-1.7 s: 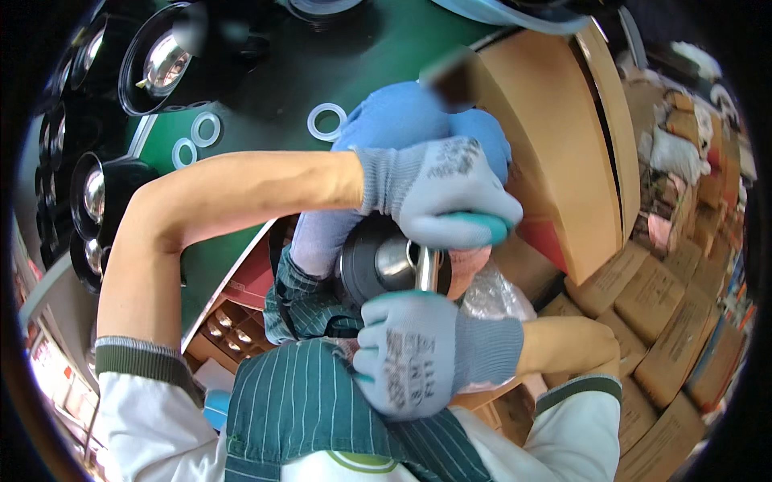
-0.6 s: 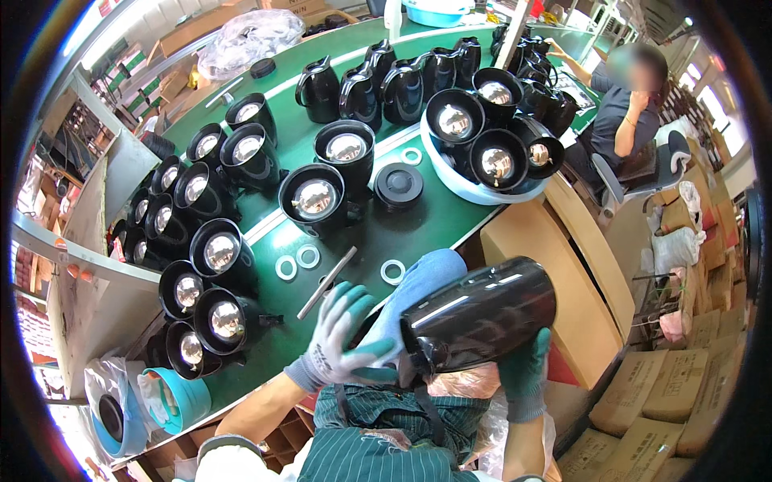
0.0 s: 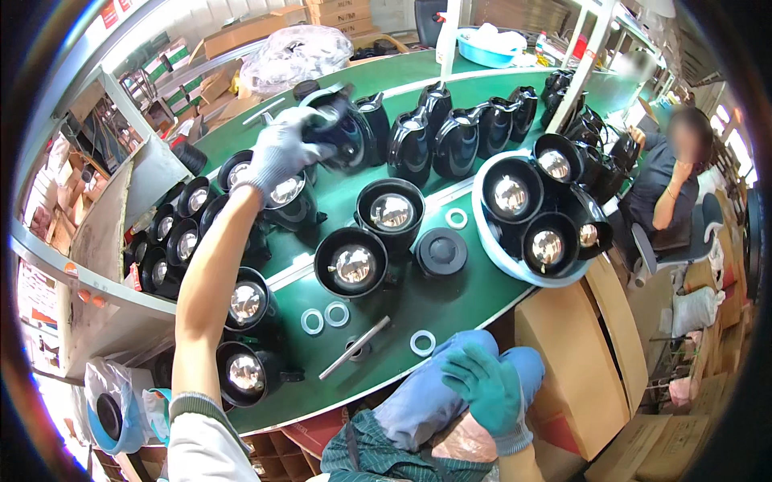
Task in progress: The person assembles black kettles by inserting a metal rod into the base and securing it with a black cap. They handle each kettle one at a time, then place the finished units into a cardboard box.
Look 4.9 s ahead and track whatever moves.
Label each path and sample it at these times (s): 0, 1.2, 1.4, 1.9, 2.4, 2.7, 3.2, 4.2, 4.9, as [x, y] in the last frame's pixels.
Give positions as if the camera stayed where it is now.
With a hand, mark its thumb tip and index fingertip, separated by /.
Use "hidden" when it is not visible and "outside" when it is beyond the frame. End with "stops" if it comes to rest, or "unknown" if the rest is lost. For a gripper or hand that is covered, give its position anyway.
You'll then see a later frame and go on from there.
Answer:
black kettle: [338, 130] [377, 154] stops
black kettle: [289, 200] [336, 363] [382, 433] [414, 384] [356, 379] [364, 376] [392, 403] [434, 418] [425, 415]
round black base cap: [442, 251] [442, 251] [442, 251] [442, 251] [442, 251] [446, 250] [446, 409] [511, 440] [508, 453]
left hand: [326, 150]/[319, 116] [256, 426]/[259, 386] [316, 416]/[341, 379] [358, 407]/[364, 369] [364, 386]/[367, 359] [376, 386]/[378, 360] [393, 429]/[414, 394] [413, 421]/[425, 400] [392, 395]/[398, 374]
right hand: [508, 364]/[468, 346] [407, 431]/[381, 389] [438, 473]/[445, 450] [455, 433]/[481, 408] [445, 276]/[464, 250] [430, 271]/[452, 234] [439, 471]/[434, 411] [525, 446]/[511, 412] outside/[531, 402]

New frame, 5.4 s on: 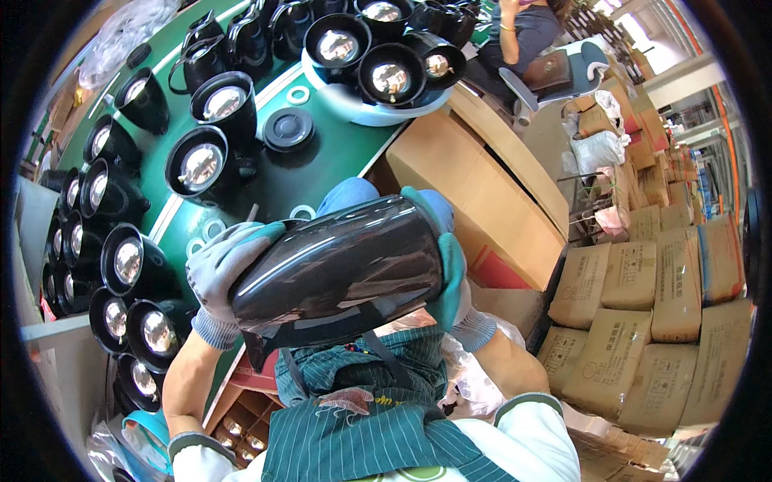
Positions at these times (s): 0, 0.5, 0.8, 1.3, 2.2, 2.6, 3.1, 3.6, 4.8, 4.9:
black kettle: [338, 272] [380, 261] [382, 267] [399, 324] [365, 281] [352, 308] [348, 282] [347, 277] [362, 260] [350, 276]
round black base cap: [434, 247] [455, 249] [459, 255] [459, 323] [450, 266] [411, 308] [443, 277] [445, 270] [452, 242] [430, 275]
left hand: [279, 274]/[267, 230] [311, 252]/[320, 223] [339, 251]/[319, 213] [341, 241]/[326, 182] [305, 263]/[303, 234] [325, 283]/[330, 261] [301, 257]/[304, 234] [296, 251]/[297, 226] [303, 252]/[300, 223] [316, 262]/[320, 239]
right hand: [455, 221]/[410, 197] [480, 245]/[437, 198] [465, 260]/[459, 206] [431, 425]/[436, 345] [447, 258]/[447, 196] [403, 371]/[370, 303] [450, 325]/[440, 221] [444, 322]/[450, 221] [469, 240]/[447, 180] [420, 331]/[404, 233]

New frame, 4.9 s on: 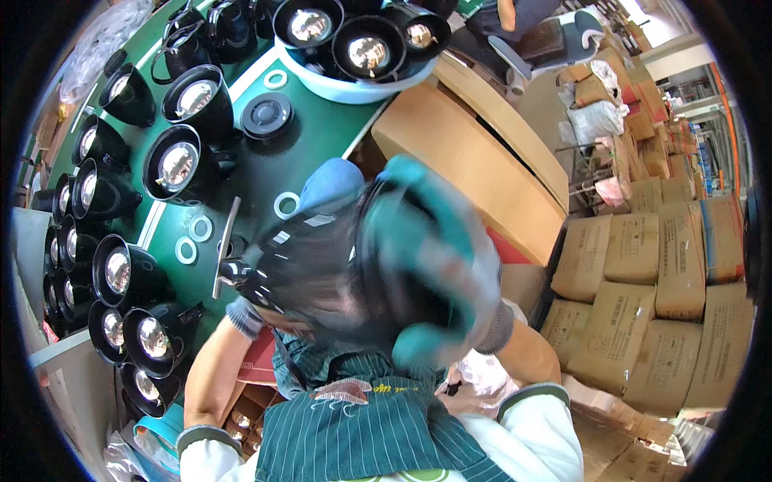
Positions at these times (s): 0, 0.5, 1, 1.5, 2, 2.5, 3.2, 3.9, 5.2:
black kettle: [332, 268] [347, 273] [350, 287] [330, 262] [327, 263] [449, 260] [390, 255] [343, 255] [365, 304]
metal T-handle wrench: [227, 247] [227, 247] [227, 247] [227, 247] [227, 247] [227, 247] [227, 247] hidden [382, 248]
round black base cap: [410, 275] [431, 255] [431, 260] [425, 235] [430, 249] hidden hidden [443, 257] [367, 297]
left hand: [300, 251]/[303, 226] [295, 266]/[296, 233] [284, 286]/[302, 267] [266, 255]/[253, 221] [280, 248]/[274, 212] [409, 357]/[409, 227] [450, 351]/[395, 306] [221, 246]/[230, 203] [363, 281]/[380, 226]
right hand: [402, 336]/[379, 226] [431, 226]/[396, 220] [425, 221]/[381, 223] [443, 229]/[397, 181] [440, 262]/[411, 208] [472, 220]/[441, 195] [478, 256]/[442, 224] [460, 340]/[467, 205] [467, 238]/[427, 207]

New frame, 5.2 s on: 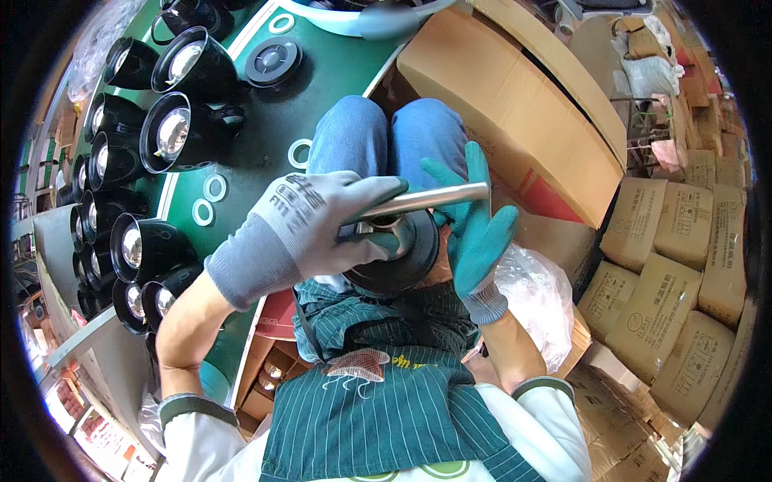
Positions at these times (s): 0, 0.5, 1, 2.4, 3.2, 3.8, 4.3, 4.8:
black kettle: [388, 255] [388, 255] [388, 255] [388, 255] [388, 255] [388, 255] [388, 255] [410, 256]
metal T-handle wrench: [392, 207] [385, 233] [371, 239] [370, 196] [378, 245] [383, 216] [373, 201] [273, 187]
round black base cap: [393, 251] [393, 251] [393, 251] [393, 251] [393, 251] [393, 251] [393, 251] [420, 248]
left hand: [373, 247]/[394, 177] [381, 267]/[360, 207] [364, 174]/[387, 140] [404, 240]/[362, 200] [371, 234]/[381, 212] [394, 202]/[410, 179] [374, 170]/[388, 134] [286, 210]/[256, 188]
right hand: [508, 197]/[461, 151] [444, 165]/[388, 156] [477, 288]/[452, 300] [441, 132]/[396, 140] [488, 234]/[473, 278] [435, 325]/[450, 308] [413, 331]/[415, 291] [407, 312]/[432, 237]

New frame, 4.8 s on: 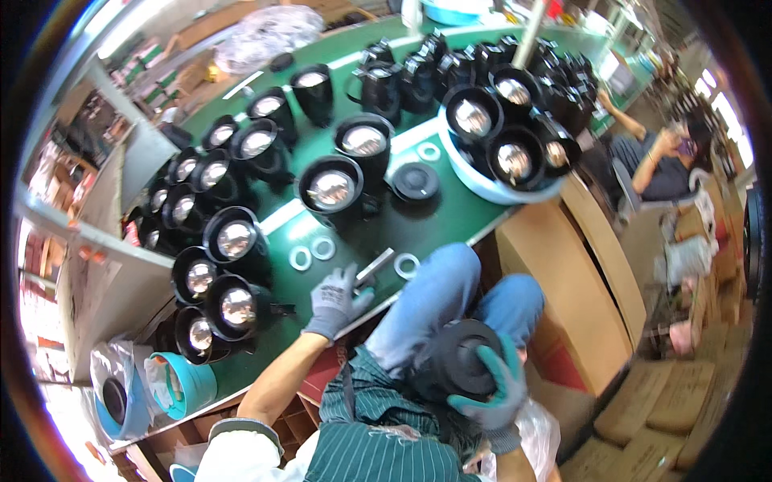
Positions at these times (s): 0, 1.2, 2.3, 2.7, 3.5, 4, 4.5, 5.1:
black kettle: [458, 364] [322, 119] [327, 112] stops
black kettle: [314, 93] [314, 93] [365, 262] [403, 297] [362, 297] [381, 321] [406, 316] [402, 326]
round black base cap: [415, 181] [415, 181] [415, 181] [415, 181] [406, 187] [426, 313] [485, 310] [484, 327]
left hand: [369, 296]/[354, 267] [316, 111]/[305, 99] [300, 276]/[327, 229] [354, 321]/[350, 279] [374, 337]/[372, 303] [369, 327]/[391, 306] [362, 291]/[358, 271] [358, 302]/[364, 280]
right hand: [448, 397]/[485, 352] [458, 276]/[443, 270] [414, 304]/[420, 264] [445, 344]/[469, 314] [399, 219]/[416, 172] [430, 377]/[422, 295] [467, 342]/[493, 269] [495, 303]/[479, 298]

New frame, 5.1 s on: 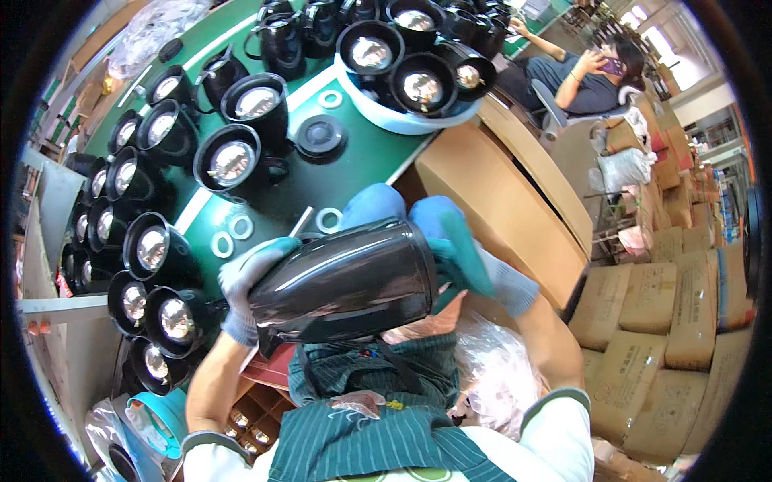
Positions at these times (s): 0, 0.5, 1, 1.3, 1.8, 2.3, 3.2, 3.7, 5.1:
black kettle: [344, 283] [357, 292] [356, 278] [373, 275] [365, 290] [433, 280] [417, 292] [417, 292] [399, 267]
metal T-handle wrench: [298, 225] [298, 225] [298, 225] [298, 225] [298, 225] [298, 225] [406, 278] [412, 273] [283, 210]
round black base cap: [429, 265] [444, 276] [445, 261] [455, 254] [466, 279] [446, 252] [417, 291] [417, 291] [464, 237]
left hand: [290, 269]/[290, 244] [306, 279]/[310, 253] [301, 259]/[302, 232] [314, 262]/[309, 243] [299, 271]/[305, 258] [341, 330]/[362, 296] [408, 328]/[389, 260] [401, 225]/[410, 205] [292, 248]/[265, 225]
right hand: [435, 237]/[417, 236] [416, 266]/[410, 230] [420, 296]/[423, 225] [452, 242]/[425, 204] [446, 345]/[458, 235] [460, 279]/[446, 233] [420, 218]/[390, 209] [461, 358]/[447, 354] [471, 282]/[470, 238]

